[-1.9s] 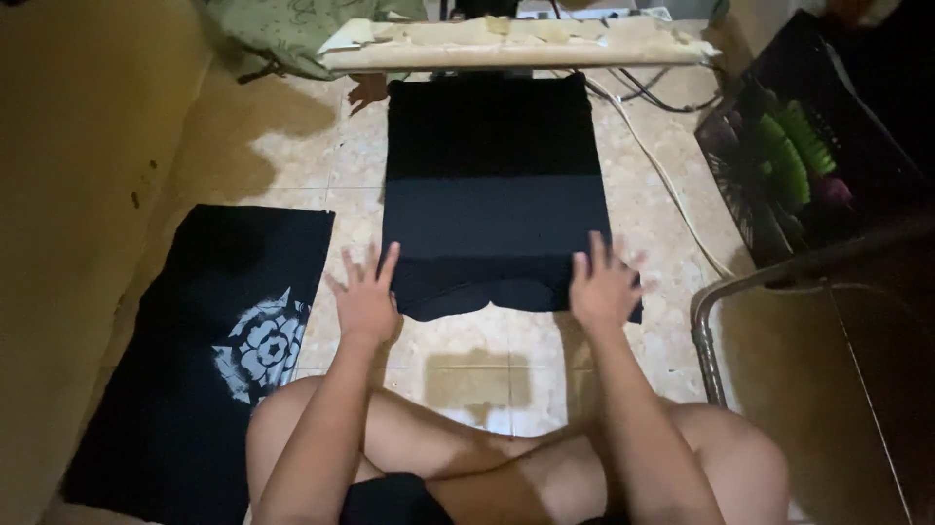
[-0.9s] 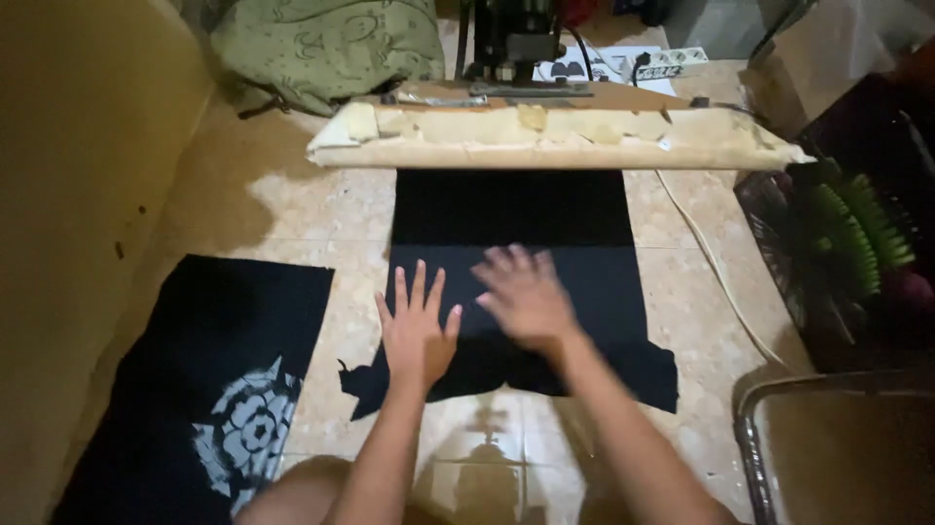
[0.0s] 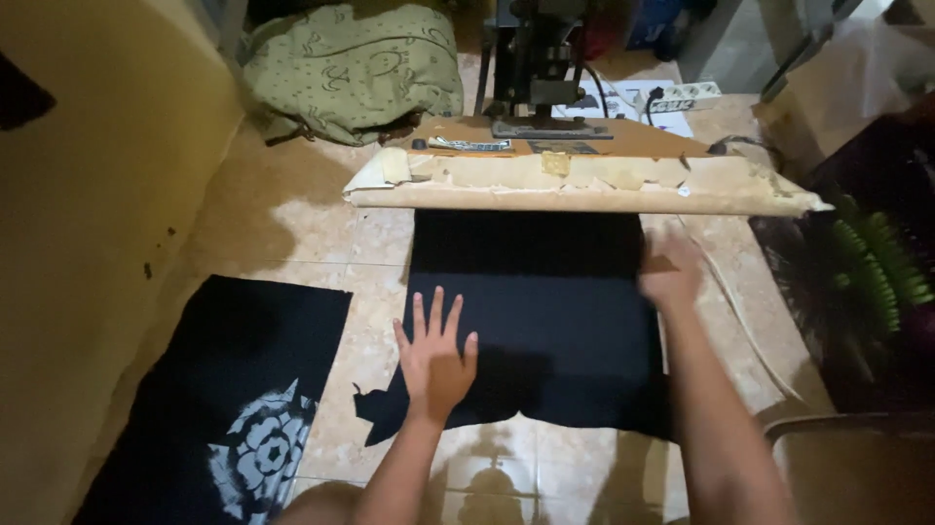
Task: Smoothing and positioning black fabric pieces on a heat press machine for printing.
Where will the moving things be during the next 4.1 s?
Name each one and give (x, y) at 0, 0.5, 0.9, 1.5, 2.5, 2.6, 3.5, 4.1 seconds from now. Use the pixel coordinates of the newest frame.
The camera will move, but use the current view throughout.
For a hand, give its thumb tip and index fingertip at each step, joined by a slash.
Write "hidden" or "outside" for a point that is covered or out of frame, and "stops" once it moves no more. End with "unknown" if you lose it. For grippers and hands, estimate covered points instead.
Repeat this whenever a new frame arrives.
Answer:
plain black fabric piece: (526, 309) (528, 304) (528, 302) (528, 311) (528, 300) (523, 301) (529, 304) (624, 408)
left hand: (475, 335)/(462, 299) (475, 337)/(461, 301) (471, 347)/(457, 312) (463, 260)/(456, 237) (450, 318)/(441, 286) (442, 316)/(432, 285) (464, 327)/(458, 294) (540, 291)/(545, 209)
right hand: (634, 253)/(643, 239) (635, 317)/(652, 301) (612, 358)/(620, 327) (601, 331)/(628, 310) (653, 343)/(682, 343) (608, 346)/(631, 330) (613, 322)/(633, 299) (658, 248)/(631, 205)

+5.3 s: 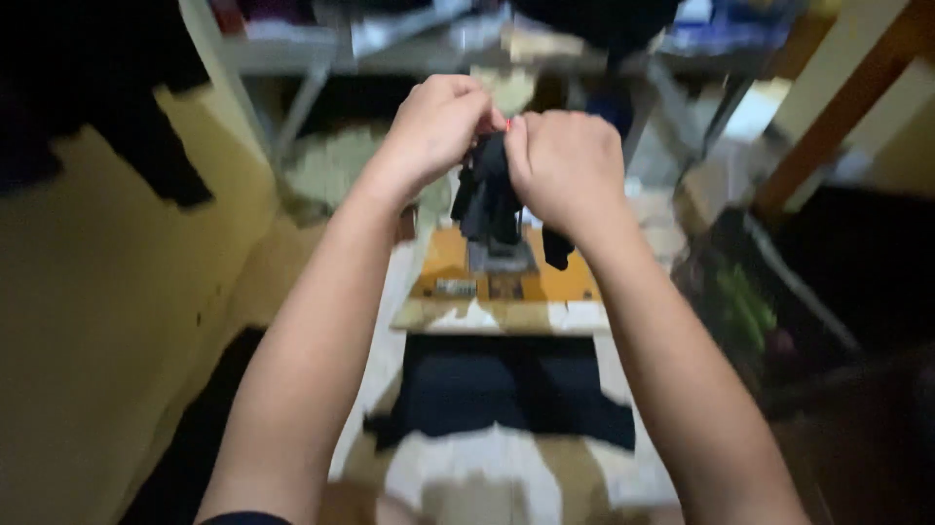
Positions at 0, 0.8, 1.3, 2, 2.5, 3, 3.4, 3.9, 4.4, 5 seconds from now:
orange heat press with lever: (501, 262) (499, 292) stops
black cloth handle wrap: (494, 182) (519, 412) (538, 368) stops
left hand: (484, 110)/(498, 132) (486, 326)/(478, 339) (479, 356)/(479, 365) (474, 348)/(473, 354) (480, 356)/(477, 362) (477, 358)/(474, 358) (483, 362)/(478, 364) stops
right hand: (516, 122)/(537, 156) (484, 407)/(502, 383) (488, 416)/(496, 398) (478, 393)/(489, 390) (475, 408)/(489, 398) (481, 402)/(493, 387) stops

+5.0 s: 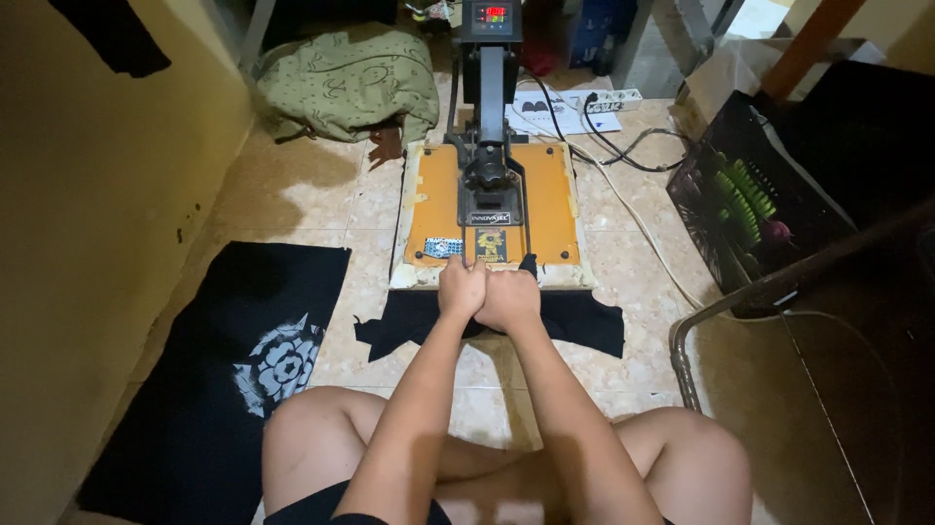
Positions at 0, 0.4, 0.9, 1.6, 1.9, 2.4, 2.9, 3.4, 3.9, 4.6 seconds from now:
black cloth handle wrap: (526, 268) (526, 267) (528, 268) (528, 265) (526, 263) (526, 263) (526, 261) (527, 261) (529, 261) (478, 287)
left hand: (478, 263)/(472, 268) (480, 262)/(472, 267) (479, 258)/(473, 270) (471, 235)/(470, 256) (469, 234)/(467, 256) (470, 237)/(469, 255) (472, 237)/(471, 257) (466, 237)/(474, 257) (469, 239)/(476, 257) (474, 274)/(460, 273)
right hand: (475, 305)/(487, 293) (475, 304)/(488, 293) (479, 307)/(490, 293) (479, 299)/(490, 289) (478, 300)/(490, 288) (479, 297)/(490, 286) (481, 297)/(489, 287) (480, 296)/(489, 286) (478, 297)/(491, 287) (480, 306)/(478, 271)

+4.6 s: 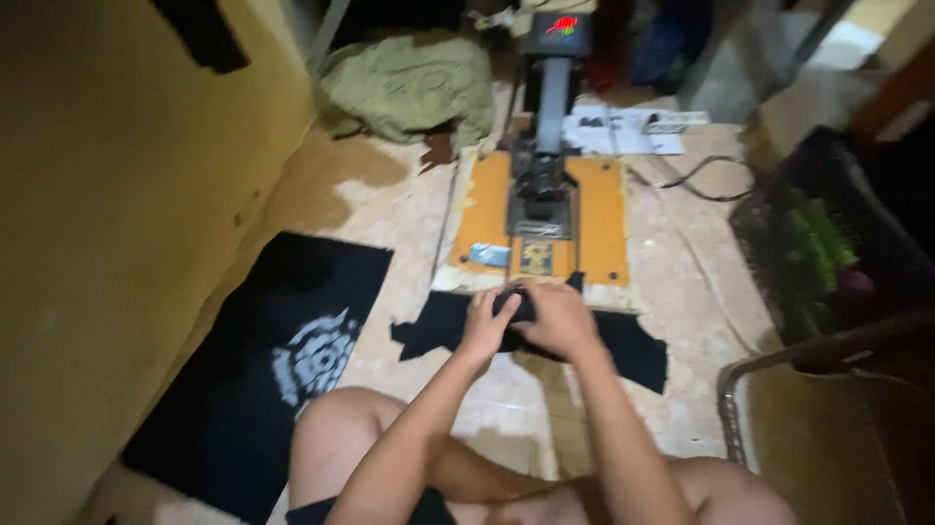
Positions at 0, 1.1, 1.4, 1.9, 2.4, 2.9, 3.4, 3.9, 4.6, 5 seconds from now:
black cloth handle wrap: (519, 306) (535, 332) (542, 327) (544, 328) (538, 314) (524, 318) (528, 319) (524, 317) (518, 324) (523, 312)
left hand: (516, 293)/(501, 289) (539, 359)/(539, 373) (542, 371)/(555, 396) (546, 384)/(534, 398) (510, 343)/(491, 314) (531, 347)/(516, 369) (529, 367)/(523, 377) (526, 362)/(521, 379) (531, 367)/(519, 371) (401, 358)/(417, 354)
right hand: (519, 326)/(521, 290) (586, 229)/(582, 236) (625, 266)/(607, 271) (551, 339)/(575, 335) (539, 313)/(553, 333) (547, 279)/(552, 284) (538, 276)/(546, 275) (531, 255)/(544, 259) (503, 281)/(539, 299) (518, 276)/(532, 280)

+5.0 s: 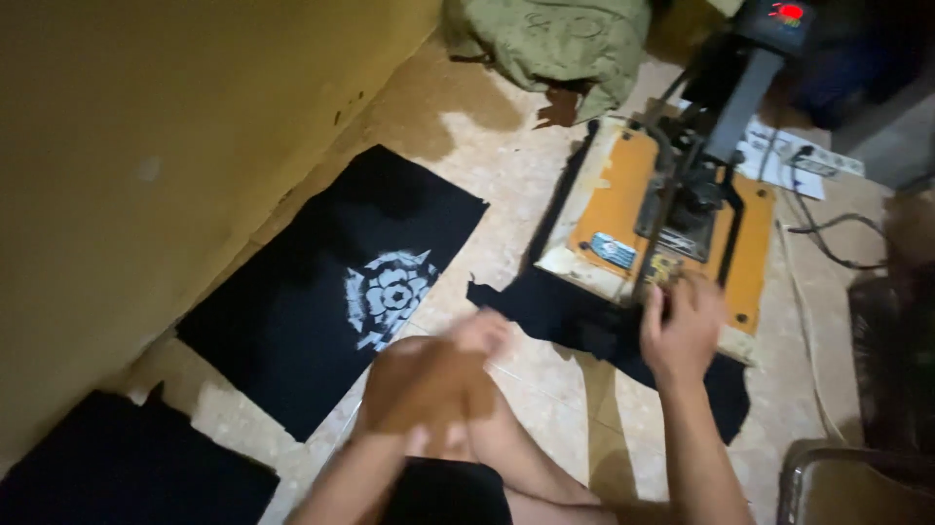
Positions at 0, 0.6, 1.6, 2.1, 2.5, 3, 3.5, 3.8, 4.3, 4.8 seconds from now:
black fabric with white flower print: (336, 289) (336, 271) (337, 263) (306, 289) (323, 287) (343, 265) (339, 256) (343, 263) stops
left hand: (495, 329)/(508, 330) (357, 359)/(354, 323) (375, 360)/(357, 312) (369, 352)/(355, 328) (375, 362)/(361, 313) (374, 359)/(357, 315) (372, 360)/(357, 312) (374, 363)/(359, 316) (367, 360)/(358, 315) (405, 314)/(399, 301)
right hand: (649, 287)/(658, 295) (403, 301)/(396, 278) (435, 205)/(433, 206) (332, 338)/(337, 330) (395, 233)/(396, 230) (457, 228)/(474, 223) (406, 256)/(396, 232) (419, 242)/(434, 223) (429, 272)/(432, 271) (444, 323)/(445, 315)

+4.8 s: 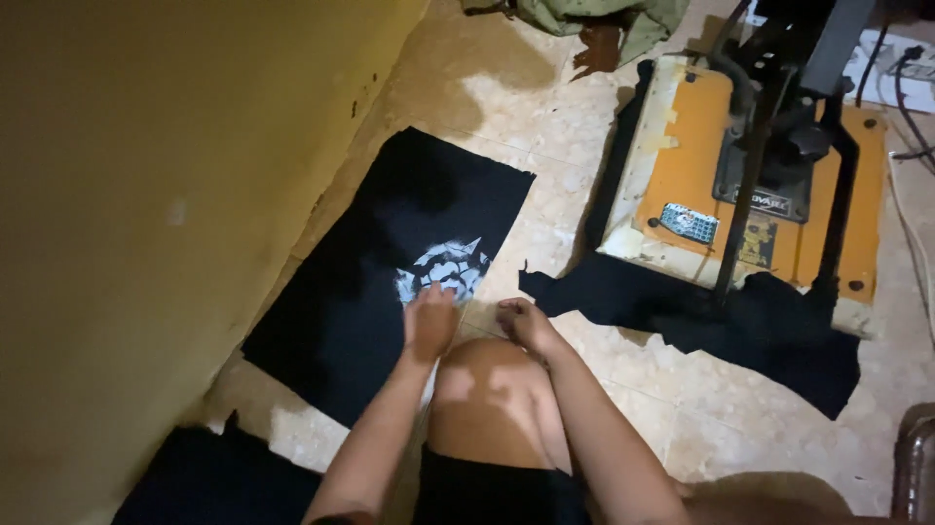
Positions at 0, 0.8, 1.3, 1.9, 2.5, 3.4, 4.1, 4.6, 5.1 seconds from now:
black fabric with white flower print: (387, 277) (374, 275) (373, 271) (378, 272) (379, 271) (368, 271) (392, 280) stops
left hand: (457, 313)/(448, 300) (416, 291)/(418, 288) (419, 292)/(418, 283) (418, 286)/(413, 280) (423, 289)/(419, 284) (409, 287)/(411, 289) (411, 319)/(392, 288) (409, 321)/(395, 292) (381, 336)/(372, 304)
right hand: (499, 317)/(498, 306) (493, 311)/(496, 299) (428, 302)/(421, 298) (453, 296)/(452, 300) (473, 260)/(471, 251) (428, 300)/(415, 285) (451, 273)/(458, 239) (466, 275)/(475, 247) (432, 296)/(427, 267)

